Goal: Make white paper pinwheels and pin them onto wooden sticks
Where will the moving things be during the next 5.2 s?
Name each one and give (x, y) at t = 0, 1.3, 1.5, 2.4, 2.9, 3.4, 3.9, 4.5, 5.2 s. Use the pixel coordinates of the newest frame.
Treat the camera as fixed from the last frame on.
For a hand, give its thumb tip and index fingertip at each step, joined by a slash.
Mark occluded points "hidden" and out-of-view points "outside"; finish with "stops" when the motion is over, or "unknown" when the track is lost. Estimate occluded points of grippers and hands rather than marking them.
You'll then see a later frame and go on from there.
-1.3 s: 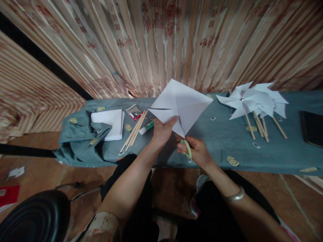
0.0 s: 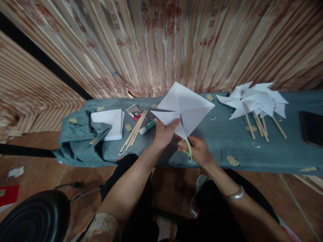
white paper square with diagonal slits: (183, 110) (172, 105) (183, 117) (200, 112) (180, 110) (169, 103) (176, 107) stops
scissors with light green handles: (186, 141) (205, 141) (230, 129) (230, 119) (210, 122) (193, 146) stops
left hand: (180, 120)/(176, 120) (171, 115)/(165, 113) (175, 125)/(172, 119) (190, 120)/(189, 120) (170, 114)/(174, 112) (161, 109)/(164, 104) (167, 111)/(170, 109) stops
right hand: (176, 143)/(180, 146) (197, 148)/(196, 143) (227, 130)/(216, 128) (213, 118)/(220, 117) (200, 123)/(198, 125) (190, 152)/(182, 149) (191, 151)/(183, 148) (189, 152)/(183, 148) (188, 153)/(185, 149)

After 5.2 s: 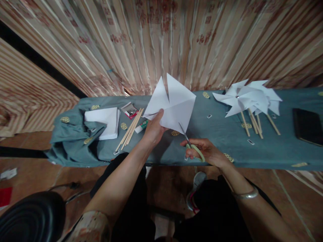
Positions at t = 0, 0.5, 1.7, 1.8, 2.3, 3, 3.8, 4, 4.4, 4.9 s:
white paper square with diagonal slits: (171, 106) (170, 105) (173, 107) (172, 107) (171, 106) (175, 109) (177, 111) (177, 112) (178, 112) (180, 114)
left hand: (162, 110)/(166, 107) (162, 110)/(165, 106) (164, 111)/(167, 108) (164, 111)/(167, 108) (165, 111)/(166, 107) (166, 114)/(170, 109) (169, 115)/(172, 113) (168, 115)/(172, 112) (170, 115)/(173, 113) (173, 116)/(176, 116)

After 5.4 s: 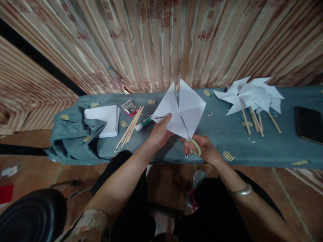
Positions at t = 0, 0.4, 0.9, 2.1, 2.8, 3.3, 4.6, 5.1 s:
white paper square with diagonal slits: (180, 111) (179, 111) (171, 104) (183, 128) (186, 114) (170, 108) (167, 98) (168, 99)
scissors with light green handles: (190, 139) (189, 138) (187, 141) (216, 132) (214, 112) (200, 112) (179, 138) (180, 138)
left hand: (172, 114)/(176, 112) (172, 113)/(175, 113) (165, 108)/(166, 106) (175, 123)/(174, 122) (158, 102)/(174, 109) (176, 116)/(168, 110) (169, 109)/(161, 102) (169, 111)/(163, 103)
right hand: (181, 145)/(183, 144) (181, 145)/(183, 145) (182, 152)/(184, 151) (203, 135)/(205, 126) (196, 115)/(203, 114) (184, 114)/(189, 113) (170, 144)/(169, 141) (171, 143)/(170, 141)

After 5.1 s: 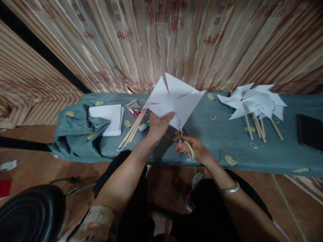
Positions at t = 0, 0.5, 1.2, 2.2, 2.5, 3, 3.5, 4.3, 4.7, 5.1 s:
white paper square with diagonal slits: (174, 101) (174, 101) (172, 101) (175, 104) (174, 104) (175, 105) (176, 107) (177, 110) stops
scissors with light green handles: (183, 140) (183, 140) (182, 140) (183, 139) (183, 138) (184, 138) (186, 136) (188, 136) stops
left hand: (174, 113)/(168, 105) (174, 113)/(167, 104) (175, 112)/(167, 106) (176, 115)/(170, 109) (176, 114)/(171, 110) (175, 115)/(170, 112) (176, 118)/(172, 114) (178, 120)/(174, 117) stops
right hand: (175, 145)/(173, 143) (174, 145)/(173, 143) (173, 145)/(173, 143) (174, 144)/(175, 142) (174, 144)/(176, 143) (174, 144)/(176, 143) (175, 142)/(177, 142) (176, 142)/(179, 143) stops

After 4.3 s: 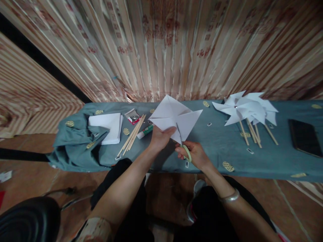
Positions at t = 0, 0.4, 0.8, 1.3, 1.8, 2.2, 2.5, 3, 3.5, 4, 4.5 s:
white paper square with diagonal slits: (174, 118) (177, 119) (176, 119) (172, 118) (180, 129) (185, 138) (186, 139) (183, 138) stops
scissors with light green handles: (183, 145) (183, 144) (183, 144) (184, 149) (215, 140) (220, 139) (222, 141) (226, 142) stops
left hand: (176, 128)/(171, 125) (177, 130)/(174, 127) (177, 129)/(173, 125) (175, 127)/(171, 122) (182, 138)/(178, 131) (172, 145)/(168, 132) (169, 144)/(173, 136) (178, 146)/(180, 140) (175, 145)/(176, 140) (166, 145)/(168, 142) (164, 148)/(167, 141)
right hand: (173, 150)/(177, 150) (174, 149)/(178, 152) (174, 148)/(178, 151) (176, 154)/(180, 154) (216, 147)/(224, 140) (222, 142)/(224, 137) (227, 139)/(229, 138) (185, 134)/(189, 125) (198, 134)/(201, 124) (200, 133)/(203, 124) (200, 135)/(200, 127)

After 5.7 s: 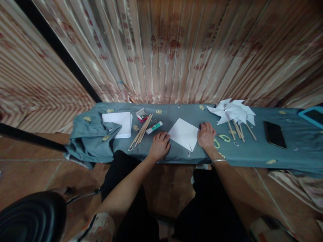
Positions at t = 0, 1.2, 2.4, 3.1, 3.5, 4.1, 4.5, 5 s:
green and white glue stick: (155, 126) (155, 126) (155, 126) (157, 126) (175, 133) (198, 125) (201, 125) (194, 125)
white glue stick cap: (149, 131) (149, 131) (149, 131) (151, 131) (166, 138) (160, 134) (157, 132) (157, 132)
left hand: (169, 144)/(170, 136) (152, 133)/(155, 132) (142, 135)/(142, 135) (153, 132)/(153, 127) (171, 139)/(171, 134) (158, 135)/(162, 130) (186, 147)/(188, 136) (188, 149)/(189, 138)
right hand: (199, 130)/(201, 124) (185, 126)/(182, 125) (188, 126)/(185, 125) (187, 126)/(183, 125) (174, 133)/(172, 131) (198, 120)/(196, 126) (196, 126)/(197, 127) (189, 129)/(191, 129)

